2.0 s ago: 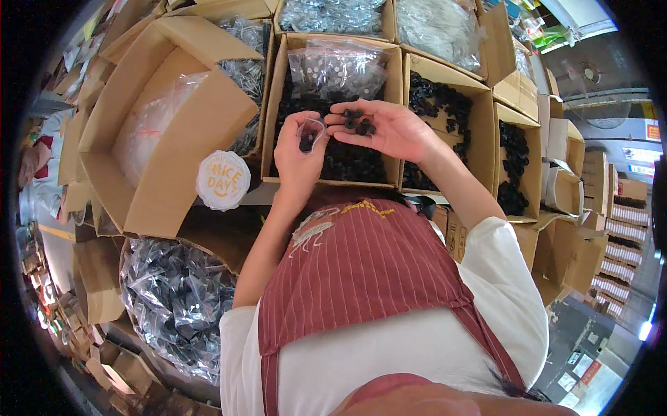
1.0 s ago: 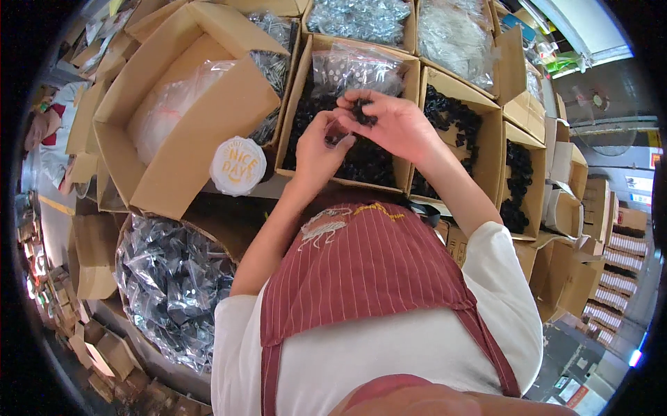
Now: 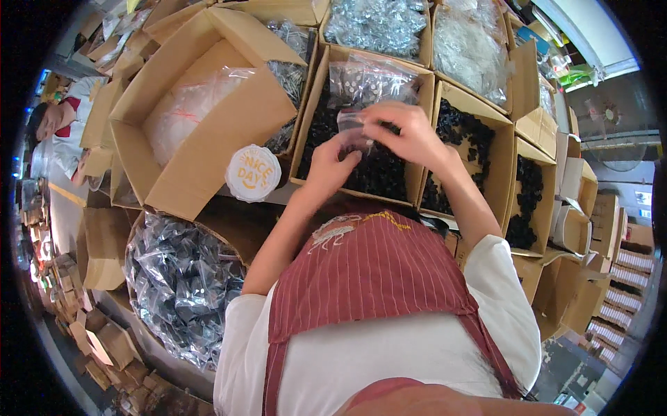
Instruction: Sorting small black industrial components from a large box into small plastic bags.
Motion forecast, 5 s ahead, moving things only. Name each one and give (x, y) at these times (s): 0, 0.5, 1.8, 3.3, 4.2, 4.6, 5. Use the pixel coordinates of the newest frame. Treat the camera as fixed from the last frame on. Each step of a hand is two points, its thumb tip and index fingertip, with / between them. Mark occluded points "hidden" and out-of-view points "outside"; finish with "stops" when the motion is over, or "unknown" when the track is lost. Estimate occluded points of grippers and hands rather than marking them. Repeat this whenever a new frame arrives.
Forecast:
small clear zip bag: (353, 130) (355, 89) hidden hidden hidden hidden hidden
small clear zip bag: hidden hidden (334, 168) (351, 145) (336, 144) stops
left hand: (361, 156)/(361, 128) (211, 61)/(198, 49) (317, 147)/(312, 149) (360, 148)/(358, 130) (352, 141)/(347, 123) stops
right hand: (369, 128)/(368, 121) (363, 79)/(360, 64) (359, 178)/(355, 171) (361, 180)/(368, 163) (409, 125)/(378, 119) (413, 148)/(375, 120) (409, 134)/(373, 120)

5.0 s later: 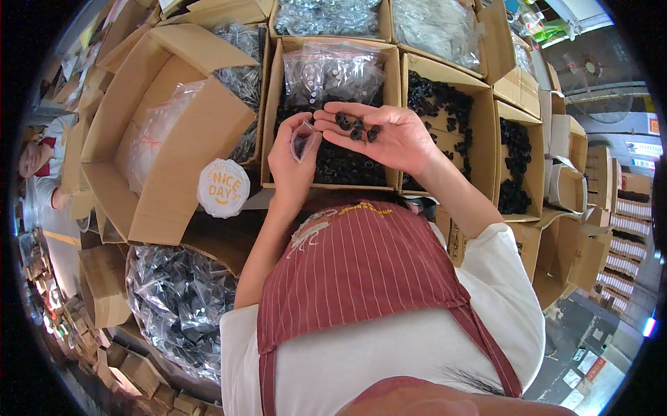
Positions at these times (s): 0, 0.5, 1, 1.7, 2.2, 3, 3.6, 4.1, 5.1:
small clear zip bag: (303, 140) (303, 140) (321, 140) (340, 135) (327, 123) (357, 93) hidden hidden hidden
handful of small black components: (356, 126) (355, 129) (350, 117) (340, 133) (326, 140) hidden hidden hidden hidden
small clear zip bag: hidden hidden hidden hidden hidden (183, 99) (275, 90) (344, 131) (331, 157)
left hand: (318, 134)/(307, 116) (319, 134)/(308, 116) (339, 146)/(330, 128) (362, 144)/(346, 114) (322, 173)/(312, 142) (181, 88)/(183, 85) (240, 98)/(255, 68) (295, 117)/(278, 87) (342, 162)/(327, 159)
right hand: (372, 117)/(332, 109) (358, 114)/(330, 112) (345, 88)/(333, 106) (347, 110)/(319, 125) (347, 110)/(347, 102) (382, 85)/(374, 70) (311, 93)/(291, 86) (366, 106)/(357, 100) (369, 158)/(358, 133)

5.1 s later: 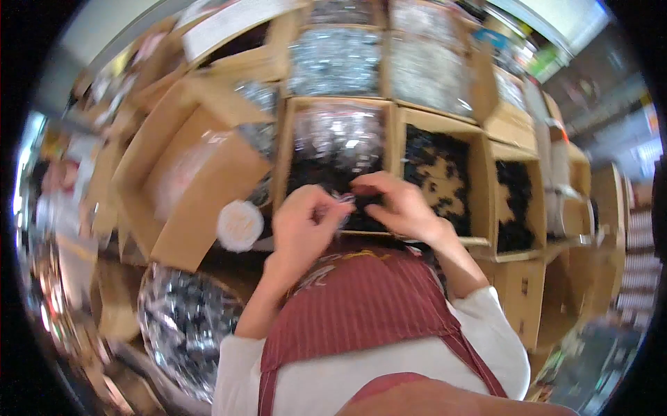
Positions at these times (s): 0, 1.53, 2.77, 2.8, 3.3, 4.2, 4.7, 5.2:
small clear zip bag: (336, 205) (338, 189) (303, 196) (303, 196) (302, 196) (305, 198) (309, 197) (321, 192)
left hand: (345, 209)/(332, 207) (341, 192)/(334, 182) (321, 188)/(313, 176) (321, 188)/(313, 176) (319, 188)/(311, 175) (321, 191)/(315, 178) (322, 185)/(317, 180) (331, 184)/(323, 174)
right hand: (370, 206)/(360, 183) (353, 204)/(350, 192) (375, 163)/(346, 174) (375, 164)/(347, 174) (371, 174)/(343, 179) (363, 184)/(343, 182) (361, 191)/(341, 177) (372, 192)/(349, 176)

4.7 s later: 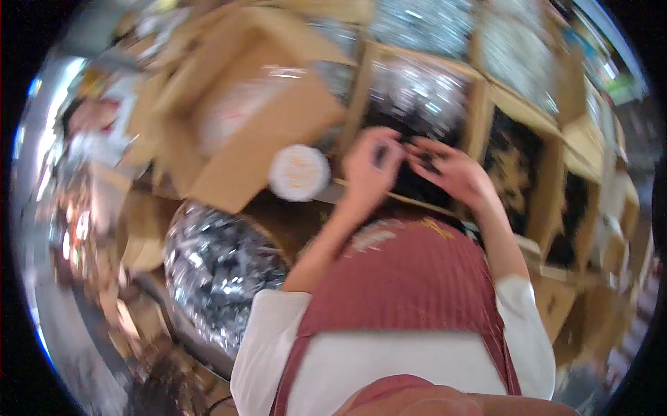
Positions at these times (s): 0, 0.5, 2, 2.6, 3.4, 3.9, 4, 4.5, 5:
small clear zip bag: (381, 156) (395, 153) (403, 155) (404, 153) (405, 153) (406, 152) (403, 147) (409, 152) (408, 150)
handful of small black components: (428, 161) (439, 162) (441, 162) (441, 162) (443, 160) (442, 160) (441, 156) (444, 161) (444, 161)
left hand: (398, 147)/(393, 140) (407, 148)/(400, 135) (413, 153)/(409, 141) (414, 152)/(409, 142) (414, 152)/(410, 143) (414, 152)/(411, 142) (412, 147)/(409, 137) (416, 152)/(412, 143) (415, 153)/(412, 143)
right hand: (439, 163)/(417, 142) (447, 166)/(425, 143) (447, 163)/(429, 142) (446, 163)/(429, 142) (446, 163)/(430, 141) (446, 160)/(431, 141) stops

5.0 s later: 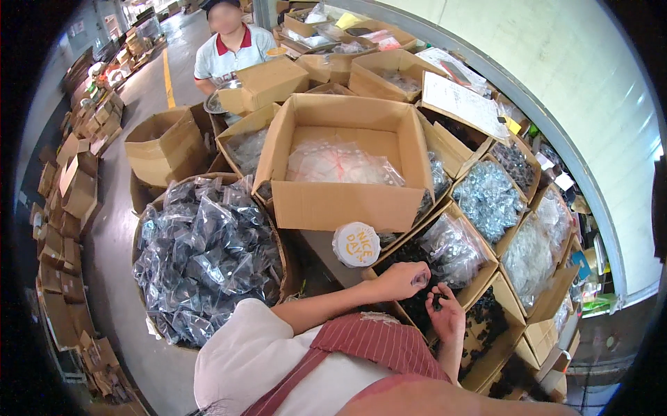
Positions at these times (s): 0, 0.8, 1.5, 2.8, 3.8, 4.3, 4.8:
small clear zip bag: (420, 279) (419, 281) (417, 280) (417, 280) (408, 266) (405, 264) (399, 254)
handful of small black components: (438, 301) (438, 303) (438, 302) (434, 303) (438, 287) (433, 287) (440, 282)
left hand: (424, 284)/(426, 276) (424, 284)/(426, 278) (422, 286)/(425, 278) (424, 283)/(427, 274) (415, 268)/(417, 256) (412, 266)/(413, 254) (410, 258)/(410, 242)
right hand: (442, 300)/(441, 284) (442, 301)/(440, 286) (443, 300)/(441, 284) (439, 301)/(436, 287) (443, 283)/(440, 272) (446, 275)/(433, 270) (460, 270)/(440, 263)

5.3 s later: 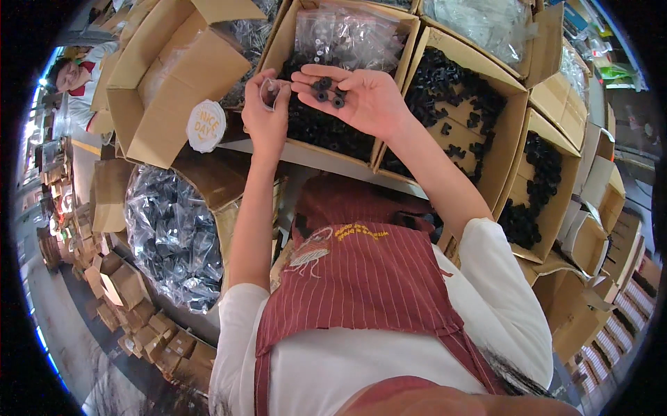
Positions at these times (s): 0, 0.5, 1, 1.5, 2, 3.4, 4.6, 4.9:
small clear zip bag: (271, 93) (350, 98) (359, 93) (353, 87) (338, 94) (353, 47) hidden hidden
handful of small black components: (327, 92) (366, 70) (367, 83) (353, 88) (334, 111) hidden hidden hidden
small clear zip bag: hidden hidden hidden hidden hidden (232, 37) (232, 78) (220, 141)
left hand: (285, 86)/(271, 74) (361, 110)/(353, 89) (370, 98)/(361, 77) (371, 93)/(363, 74) (341, 124)/(343, 96) (229, 38)/(222, 26) (225, 106)/(215, 64) (207, 104)/(198, 96)
right hand: (342, 78)/(309, 73) (374, 41)/(359, 58) (370, 46)/(346, 56) (365, 69)/(336, 57) (347, 79)/(347, 72) (371, 45)/(363, 13) (253, 49)/(242, 39) (226, 83)/(209, 68)

